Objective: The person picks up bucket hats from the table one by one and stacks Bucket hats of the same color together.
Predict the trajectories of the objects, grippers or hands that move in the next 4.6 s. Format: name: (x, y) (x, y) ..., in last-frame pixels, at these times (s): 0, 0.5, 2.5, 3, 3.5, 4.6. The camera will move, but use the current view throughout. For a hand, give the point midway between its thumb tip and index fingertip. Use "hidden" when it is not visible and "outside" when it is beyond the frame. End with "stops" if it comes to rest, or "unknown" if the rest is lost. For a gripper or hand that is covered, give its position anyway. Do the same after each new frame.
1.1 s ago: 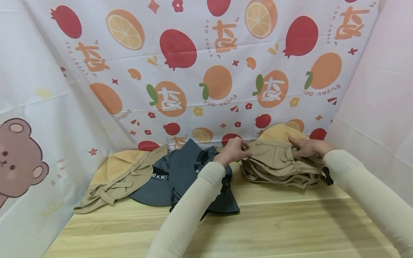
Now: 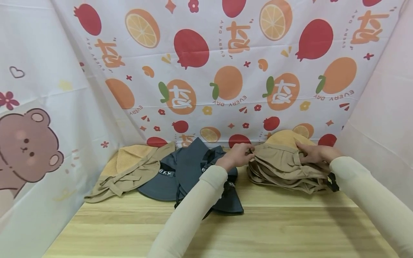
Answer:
tan bucket hat with yellow woven crown: (287, 154) (287, 152) (297, 148) stops
tan bucket hat with yellow woven crown: (130, 170) (130, 170) (130, 170) (132, 164) (133, 160) (165, 152)
left hand: (246, 153) (225, 151) unknown
right hand: (287, 151) (288, 149) (267, 203) (268, 200) (266, 198) (259, 193)

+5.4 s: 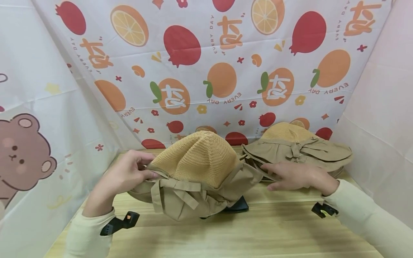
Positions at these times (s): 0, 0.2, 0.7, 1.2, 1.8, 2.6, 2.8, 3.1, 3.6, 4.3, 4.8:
tan bucket hat with yellow woven crown: (197, 175) (203, 177) (218, 183) (221, 184) (223, 178) (233, 169) (234, 171) (234, 171) (235, 170) (254, 158) (265, 148)
left hand: (152, 173) (158, 175) (171, 178) (174, 177) (172, 178) (177, 172) (174, 171) (175, 170) (176, 169) (186, 157) (201, 147)
right hand: (252, 179) (250, 180) (252, 185) (254, 185) (258, 171) (267, 161) (269, 161) (270, 161) (270, 160) (287, 147) (300, 136)

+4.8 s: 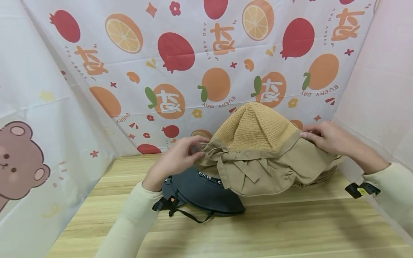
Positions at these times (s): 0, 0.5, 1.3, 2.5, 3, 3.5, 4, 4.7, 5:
tan bucket hat with yellow woven crown: (259, 150) (273, 145) (286, 140) (290, 142) (290, 143) (289, 144) (284, 145) stops
left hand: (197, 150) (212, 143) (229, 139) (239, 139) (240, 142) (243, 139) (240, 150) (241, 156) (239, 152)
right hand: (292, 137) (301, 133) (314, 126) (319, 132) (321, 135) (307, 129) (274, 138) (271, 143) (273, 142)

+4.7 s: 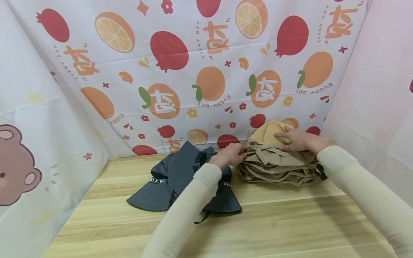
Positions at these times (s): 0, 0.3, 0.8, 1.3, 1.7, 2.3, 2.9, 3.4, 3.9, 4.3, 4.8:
dark gray bucket hat with chin strap: (192, 167) (192, 167) (192, 167) (192, 167) (192, 167) (192, 167) (203, 181) (204, 180) (207, 181) (211, 183) (207, 180)
left hand: (237, 156) (235, 151) (218, 164) (173, 168) (153, 170) (135, 181) (132, 193) (131, 184) (132, 188) (131, 192) (138, 190)
right hand: (267, 142) (268, 141) (251, 147) (224, 178) (222, 184) (224, 201) (227, 205) (223, 198) (226, 190) (233, 191) (229, 181)

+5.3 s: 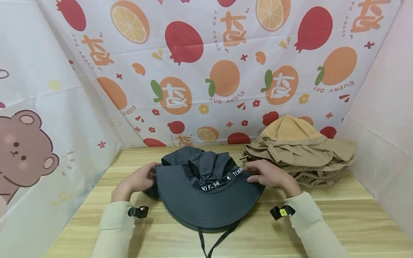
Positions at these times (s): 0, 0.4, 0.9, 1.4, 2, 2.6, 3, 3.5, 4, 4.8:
dark gray bucket hat with chin strap: (208, 188) (206, 193) (201, 192) (199, 189) (197, 184) (187, 173) (181, 166) (178, 164) (180, 167) (182, 169)
left hand: (145, 174) (155, 181) (148, 182) (144, 178) (139, 170) (129, 162) (123, 155) (123, 153) (128, 160) (131, 166)
right hand: (236, 178) (236, 180) (234, 178) (234, 171) (233, 163) (228, 149) (219, 141) (213, 137) (213, 145) (212, 148)

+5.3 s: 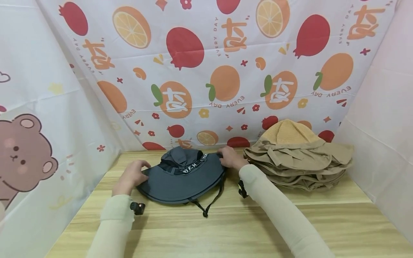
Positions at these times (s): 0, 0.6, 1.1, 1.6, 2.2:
left hand: (138, 173) (156, 179) stops
right hand: (207, 156) (196, 164) (196, 167) (196, 167) unknown

